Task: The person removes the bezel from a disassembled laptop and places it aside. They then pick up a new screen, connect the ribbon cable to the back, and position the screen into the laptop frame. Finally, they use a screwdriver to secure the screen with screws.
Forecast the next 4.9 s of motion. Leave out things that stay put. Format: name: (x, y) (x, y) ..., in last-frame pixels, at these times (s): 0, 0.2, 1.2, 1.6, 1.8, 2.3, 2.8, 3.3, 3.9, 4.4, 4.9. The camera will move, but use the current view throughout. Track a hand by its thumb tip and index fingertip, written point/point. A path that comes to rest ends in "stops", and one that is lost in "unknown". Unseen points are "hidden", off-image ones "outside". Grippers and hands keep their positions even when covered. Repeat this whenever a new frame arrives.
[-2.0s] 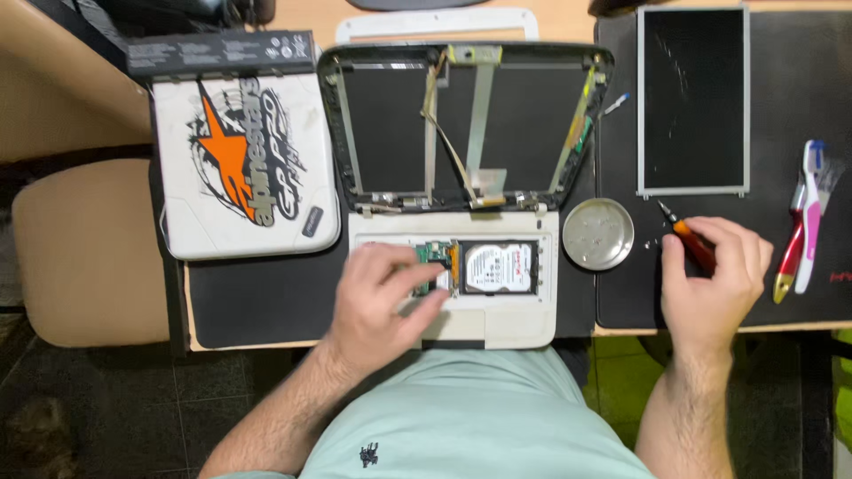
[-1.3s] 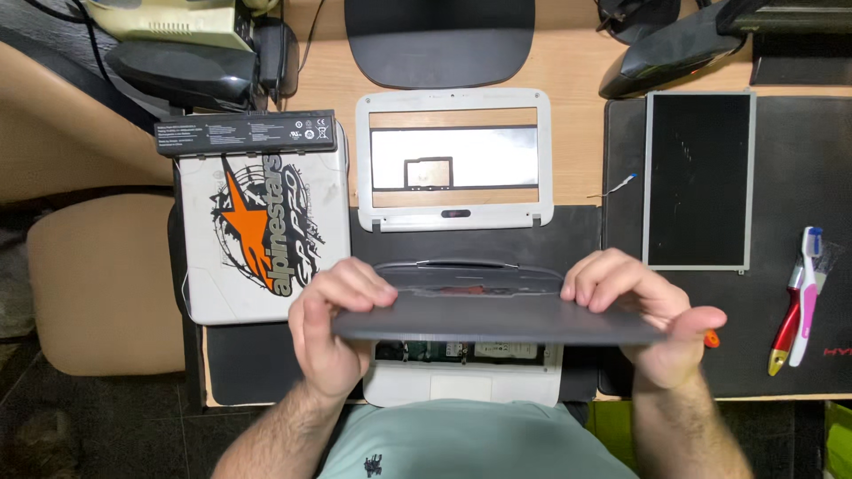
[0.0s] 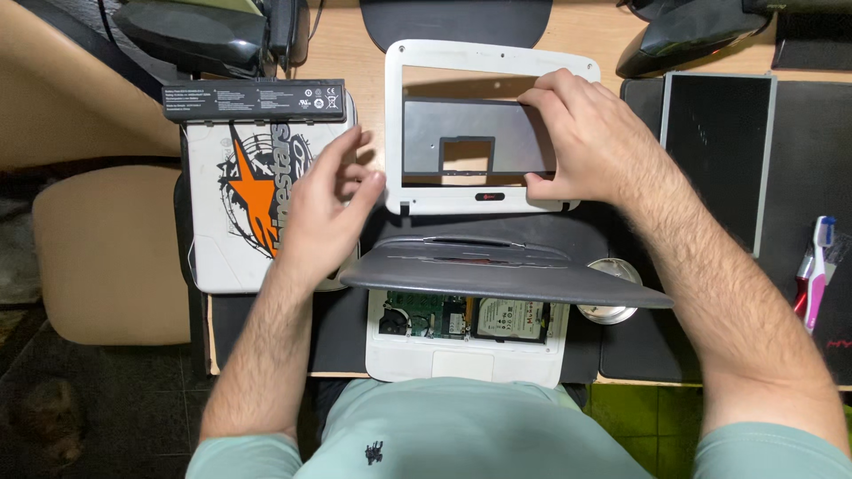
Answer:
white laptop with dark hinged lid: (473, 286) (473, 286) (473, 286) (473, 286) (473, 286) (473, 286) (473, 286) (473, 286) (475, 278) (472, 240) (477, 250)
white screen bezel: (490, 129) (484, 137) (242, 201) (230, 248) (234, 247) (239, 244) (254, 231) stops
grey metal plate with cutout: (482, 137) (479, 147) (243, 200) (227, 258) (231, 247) (109, 330) (60, 384) (330, 390) (442, 384) (436, 389) (467, 362)
left hand: (377, 176)/(363, 133) (379, 156)/(399, 143) (205, 296)/(190, 299) (218, 335)/(213, 322) (172, 331)/(201, 316) (51, 414)/(50, 406) outside (239, 383)/(234, 366) (336, 249)/(369, 257) (358, 146)/(353, 186) (464, 407)/(463, 335)
right hand: (533, 179)/(528, 94) (527, 179)/(517, 96) (468, 403)/(463, 398) (304, 347)/(252, 329) (293, 353)/(257, 336) (298, 350)/(285, 339) (315, 334)/(301, 319) (441, 389)/(435, 335) (514, 380)/(504, 365) (511, 385)/(507, 361) (536, 372)/(546, 326)

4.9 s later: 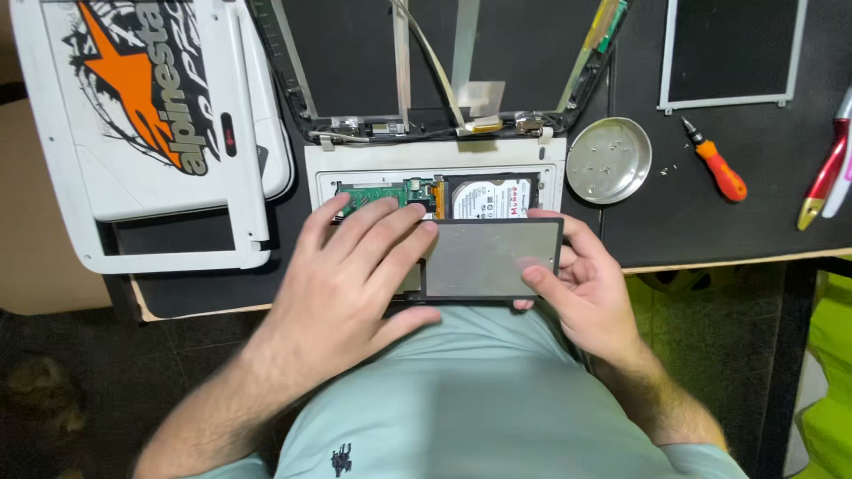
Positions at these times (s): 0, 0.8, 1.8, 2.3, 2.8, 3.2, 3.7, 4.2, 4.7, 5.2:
grey metal plate with cutout: (437, 259) (451, 215) (451, 204) (441, 208) stops
orange screwdriver: (716, 165) (716, 165) (716, 165) (716, 165) (716, 165) (716, 165) (741, 164) (699, 173) (702, 178) (674, 181)
left hand: (442, 317)/(430, 229) (452, 259)/(450, 196) (448, 228)/(451, 193) (460, 227)/(471, 199) (522, 248)/(536, 220) (522, 248)/(532, 221) (528, 247)/(541, 212) (532, 260)/(541, 212) stops
right hand: (526, 270)/(535, 217) (557, 243)/(560, 225) (538, 258)/(540, 235) (535, 262)/(537, 240) (534, 273)/(536, 243) (715, 171)/(749, 144) (744, 166)/(750, 161) (688, 159)/(715, 158) (701, 167)/(735, 148) (663, 169)/(704, 150)

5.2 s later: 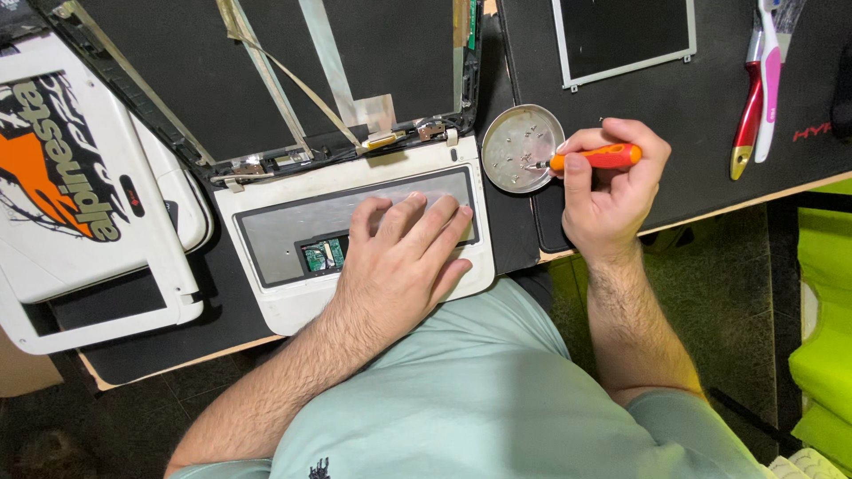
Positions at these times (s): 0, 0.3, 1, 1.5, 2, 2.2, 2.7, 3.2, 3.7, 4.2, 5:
orange screwdriver: (592, 158) (587, 161) (539, 201) (534, 202) (536, 206) (536, 207) (534, 208) (531, 210) (508, 219) (471, 211) (456, 214)
left hand: (468, 257)/(466, 214) (467, 257)/(464, 216) (458, 228)/(451, 228) (455, 227)/(448, 225) (455, 228)/(458, 213) (450, 231)/(456, 215) (448, 231)/(454, 215) (448, 231)/(455, 214) (447, 234)/(456, 215) (447, 232)/(452, 216) (444, 232)/(449, 218)
right hand: (576, 150)/(612, 124) (570, 153)/(604, 127) (522, 194)/(569, 179) (517, 192)/(561, 180) (519, 195)/(566, 186) (516, 196)/(564, 188) (517, 197)/(560, 189) (518, 199)/(562, 191) (485, 213)/(497, 212) (498, 207)/(516, 218) (498, 219)/(504, 219)

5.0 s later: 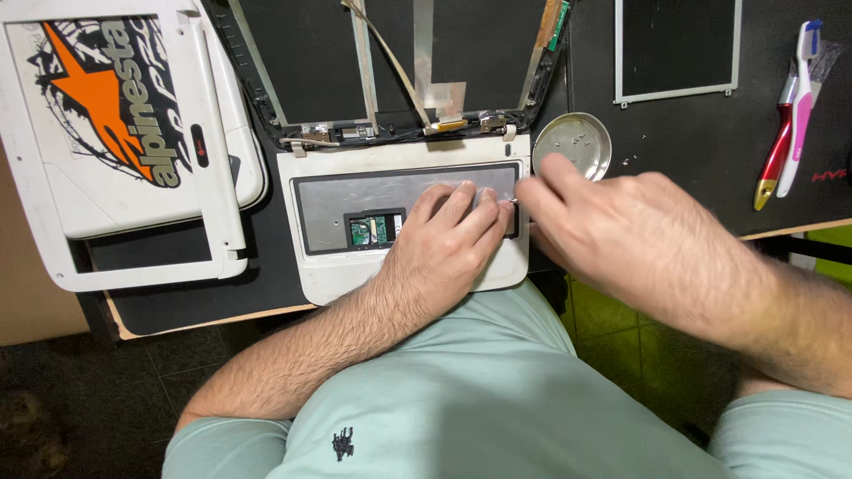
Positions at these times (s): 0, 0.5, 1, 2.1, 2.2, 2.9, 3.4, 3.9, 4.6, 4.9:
orange screwdriver: (516, 201) (517, 200) (519, 202) hidden hidden (664, 194) (675, 129) (681, 126) (698, 132) (698, 132)
left hand: (497, 219)/(502, 206) (495, 218)/(502, 206) (492, 225)/(503, 206) (491, 224)/(503, 207) (494, 222)/(503, 206) (485, 226)/(510, 201) (507, 234)/(510, 206) (517, 203)/(506, 202) (399, 285)/(361, 303) (326, 314)/(315, 325)
right hand: (552, 212)/(560, 212) (602, 204)/(568, 220) (570, 203)/(570, 223) (556, 197)/(558, 220) (554, 203)/(558, 220) (656, 185)/(668, 191) (696, 128)/(693, 115) (690, 128)/(685, 121) (610, 203)/(615, 200) (526, 227)/(535, 225)

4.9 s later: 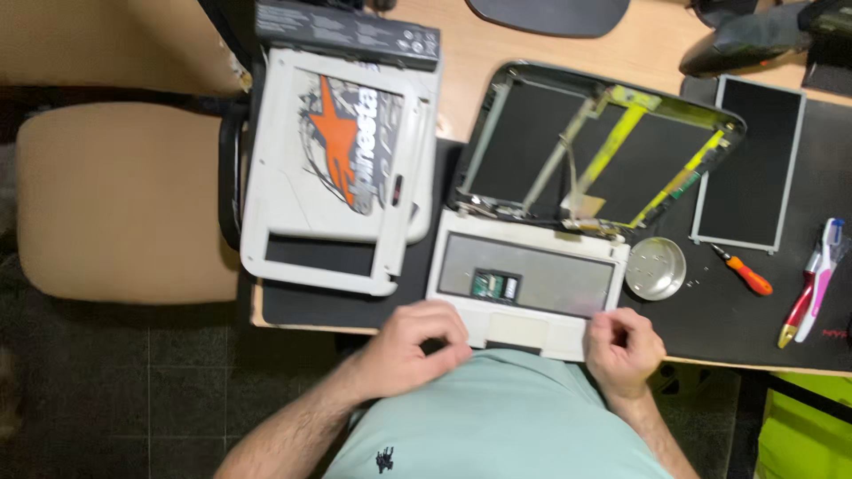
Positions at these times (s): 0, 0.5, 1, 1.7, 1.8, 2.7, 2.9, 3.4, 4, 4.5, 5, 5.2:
LCD screen panel: (750, 164) (750, 164) (750, 164) (759, 162) (763, 161) (671, 277) (599, 286) (559, 319) (530, 309) (521, 301) stops
left hand: (473, 348)/(459, 355) (454, 330)/(455, 344) (508, 342)/(504, 340) (570, 322)/(568, 322) (582, 324)/(580, 320) (587, 350)/(591, 299) (522, 312)/(486, 339) (498, 301)/(507, 245) (438, 283)/(468, 280) (455, 282)/(466, 266) (462, 280)/(471, 265) (462, 281)/(472, 267)
right hand: (602, 315)/(608, 314) (607, 335)/(603, 330) (665, 305)/(660, 317) (707, 215)/(790, 157) (712, 215)/(791, 153) (668, 371)/(729, 338) (621, 354)/(654, 342) (663, 372)/(664, 376) (610, 353)/(613, 359) (599, 228)/(592, 198) (581, 226)/(576, 217) (586, 229)/(589, 231)

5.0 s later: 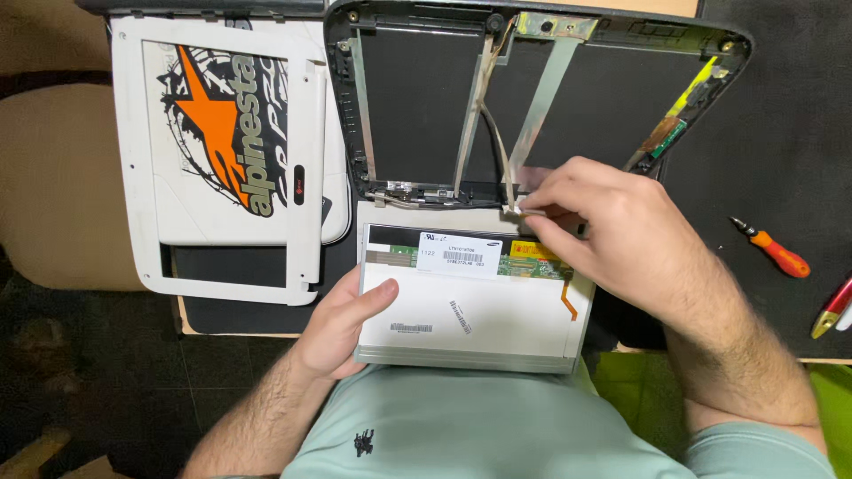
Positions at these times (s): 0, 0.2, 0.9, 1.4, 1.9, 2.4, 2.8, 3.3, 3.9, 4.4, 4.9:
LCD screen panel: (473, 298) (472, 296) (473, 290) (473, 289) (468, 288) (466, 288) (467, 286) (467, 286) (465, 282) stops
display ribbon cable: (505, 162) (505, 165) (505, 174) (502, 174) (496, 173) (505, 175) (500, 175) (493, 176) (511, 177) stops
left hand: (394, 285)/(417, 259) (395, 286)/(418, 262) (396, 284)/(418, 255) (395, 285)/(415, 253) (393, 283)/(418, 249) (389, 282)/(412, 249) (389, 281)/(415, 249) (386, 281)/(411, 247) (377, 273)/(403, 243) (373, 272)/(402, 241) (369, 268)/(401, 240)
right hand: (533, 218)/(527, 206) (537, 223)/(538, 228) (527, 232)/(531, 235) (519, 229)/(522, 231) (520, 232)/(517, 236) (518, 240)/(519, 236) (524, 232)/(523, 234) (522, 231)/(523, 224) (520, 227)/(526, 223) (519, 224)/(532, 224) (523, 222)/(534, 236)

